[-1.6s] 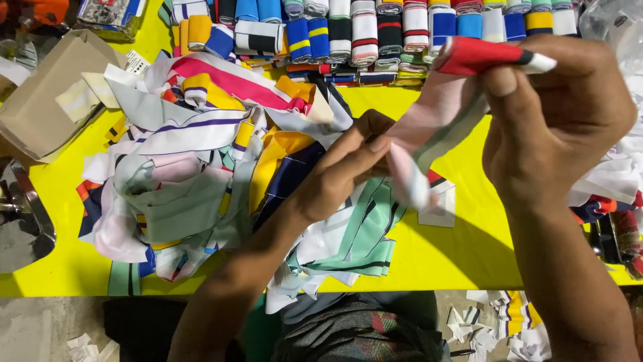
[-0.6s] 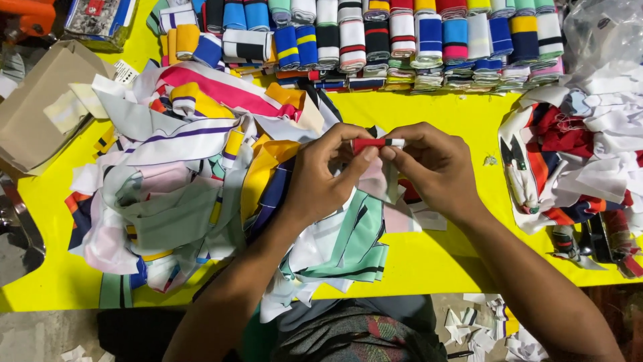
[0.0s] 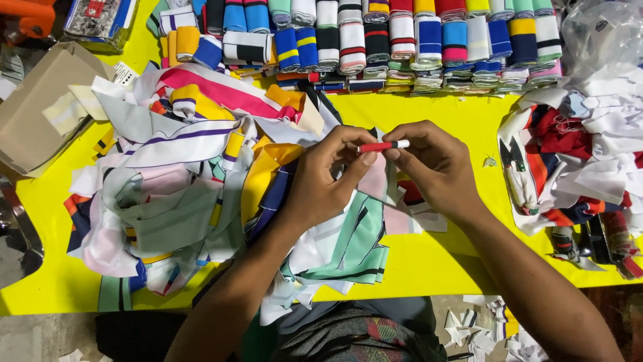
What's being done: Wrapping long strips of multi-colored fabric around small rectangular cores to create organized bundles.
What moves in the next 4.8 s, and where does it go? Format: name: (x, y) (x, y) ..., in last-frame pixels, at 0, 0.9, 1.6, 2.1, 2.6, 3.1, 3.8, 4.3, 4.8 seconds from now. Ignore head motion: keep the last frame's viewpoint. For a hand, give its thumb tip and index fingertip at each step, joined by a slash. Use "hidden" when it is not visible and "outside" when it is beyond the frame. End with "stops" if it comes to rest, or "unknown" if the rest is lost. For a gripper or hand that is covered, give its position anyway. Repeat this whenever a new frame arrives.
red, black and white striped fabric roll with pink tail: (383, 146) (378, 149) (371, 156) (378, 148) (379, 154) (376, 151) stops
left hand: (371, 157)/(374, 142) (369, 156)/(372, 137) (380, 162)/(370, 147) (369, 152)/(366, 144) (350, 150)/(370, 147) (367, 161)/(372, 154) (371, 155)/(373, 145) stops
right hand: (394, 151)/(386, 137) (389, 156)/(378, 141) (385, 164)/(373, 149) (390, 159)/(380, 142) (395, 157)/(385, 142) (386, 156)/(379, 136) (389, 154)/(378, 141) (392, 148)/(384, 138) (393, 152)/(384, 141)

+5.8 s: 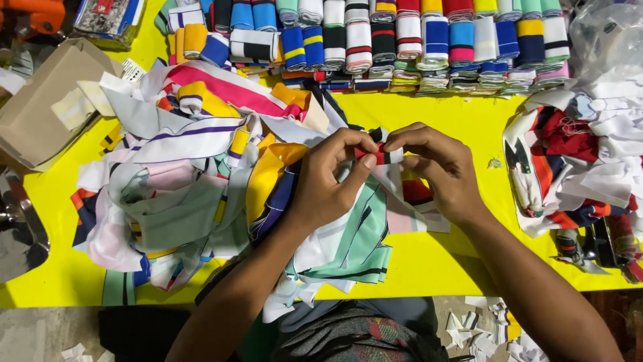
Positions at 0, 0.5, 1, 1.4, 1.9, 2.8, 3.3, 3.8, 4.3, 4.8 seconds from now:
left hand: (371, 157)/(377, 150) (376, 154)/(378, 145) (374, 155)/(376, 144) (371, 153)/(376, 141) (369, 159)/(378, 150) (373, 150)/(375, 139) (375, 154)/(372, 137) (369, 153)/(372, 139) (373, 156)/(369, 144) (378, 155)/(373, 134)
right hand: (410, 156)/(392, 144) (394, 150)/(386, 142) (395, 152)/(386, 140) (394, 155)/(387, 140) (405, 160)/(390, 143) (392, 155)/(383, 142) (399, 155)/(390, 139) (398, 153)/(391, 136) (403, 154)/(389, 135) (395, 154)/(384, 138)

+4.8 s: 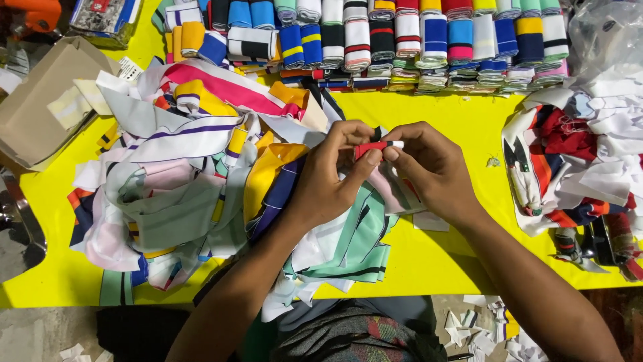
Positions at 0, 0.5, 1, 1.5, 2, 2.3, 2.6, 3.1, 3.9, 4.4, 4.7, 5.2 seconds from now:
red, black and white striped fabric roll with pink tail: (379, 148) (380, 149) (379, 147) (383, 143) (466, 62) (485, 41) (523, 12) (460, 42) (384, 140) (380, 145) (374, 150) (373, 149)
left hand: (376, 153)/(371, 132) (377, 154)/(375, 144) (379, 156)/(376, 142) (401, 181)/(389, 157) (404, 191)/(396, 194) (398, 206)/(432, 208) (411, 198)/(396, 194) (408, 194)/(367, 200) (367, 145)/(374, 132) (371, 152)/(376, 139) (369, 153)/(373, 138) (376, 158)/(373, 144)
right hand: (393, 152)/(383, 136) (392, 157)/(387, 139) (392, 157)/(385, 142) (397, 148)/(393, 134) (478, 64)/(496, 50) (502, 51)/(521, 40) (556, 16)/outside (473, 50)/(485, 39) (396, 149)/(390, 134) (393, 153)/(385, 137) (393, 155)/(383, 138) (390, 155)/(380, 141)

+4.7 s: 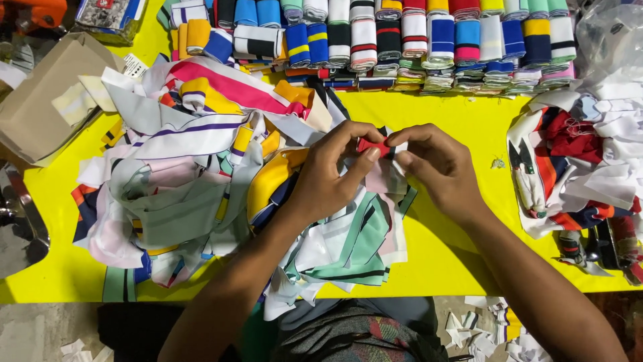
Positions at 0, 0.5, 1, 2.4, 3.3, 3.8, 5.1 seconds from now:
left hand: (376, 153)/(380, 138) (383, 158)/(379, 144) (378, 149)/(382, 142) (381, 162)/(379, 146) (386, 166)/(379, 142) (377, 159)/(372, 141) (400, 191)/(374, 106)

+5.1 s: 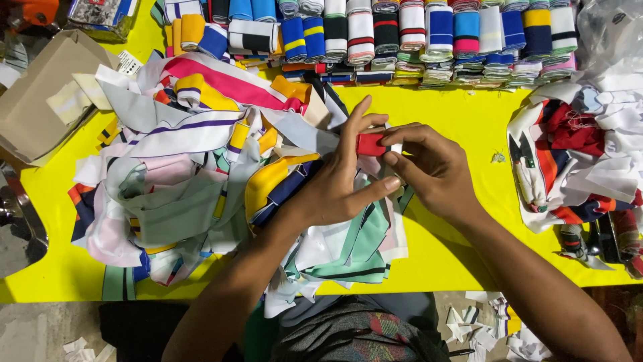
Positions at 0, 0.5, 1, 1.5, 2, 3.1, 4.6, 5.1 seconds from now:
left hand: (398, 187)/(371, 100) (372, 147)/(372, 131) (370, 147)/(372, 133) (371, 149)/(367, 121) (377, 152)/(375, 135) (370, 157)/(376, 139) (374, 147)/(378, 135) (395, 171)/(379, 119)
right hand: (392, 159)/(385, 138) (397, 154)/(394, 129) (398, 151)/(392, 133) (389, 159)/(385, 125) (395, 152)/(389, 136) (399, 151)/(393, 136) (394, 151)/(389, 133) (395, 151)/(384, 134)

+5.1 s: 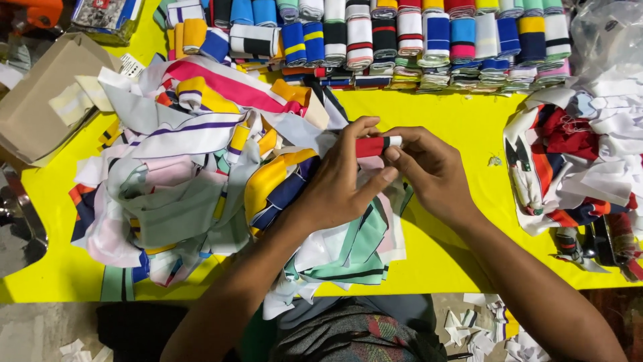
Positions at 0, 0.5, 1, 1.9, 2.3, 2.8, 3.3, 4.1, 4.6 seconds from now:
left hand: (393, 173)/(377, 122) (371, 151)/(370, 134) (373, 159)/(371, 143) (373, 155)/(370, 141) (374, 154)/(373, 140) (369, 154)/(376, 139) (374, 158)/(375, 144) (380, 160)/(373, 146) (375, 157)/(372, 144)

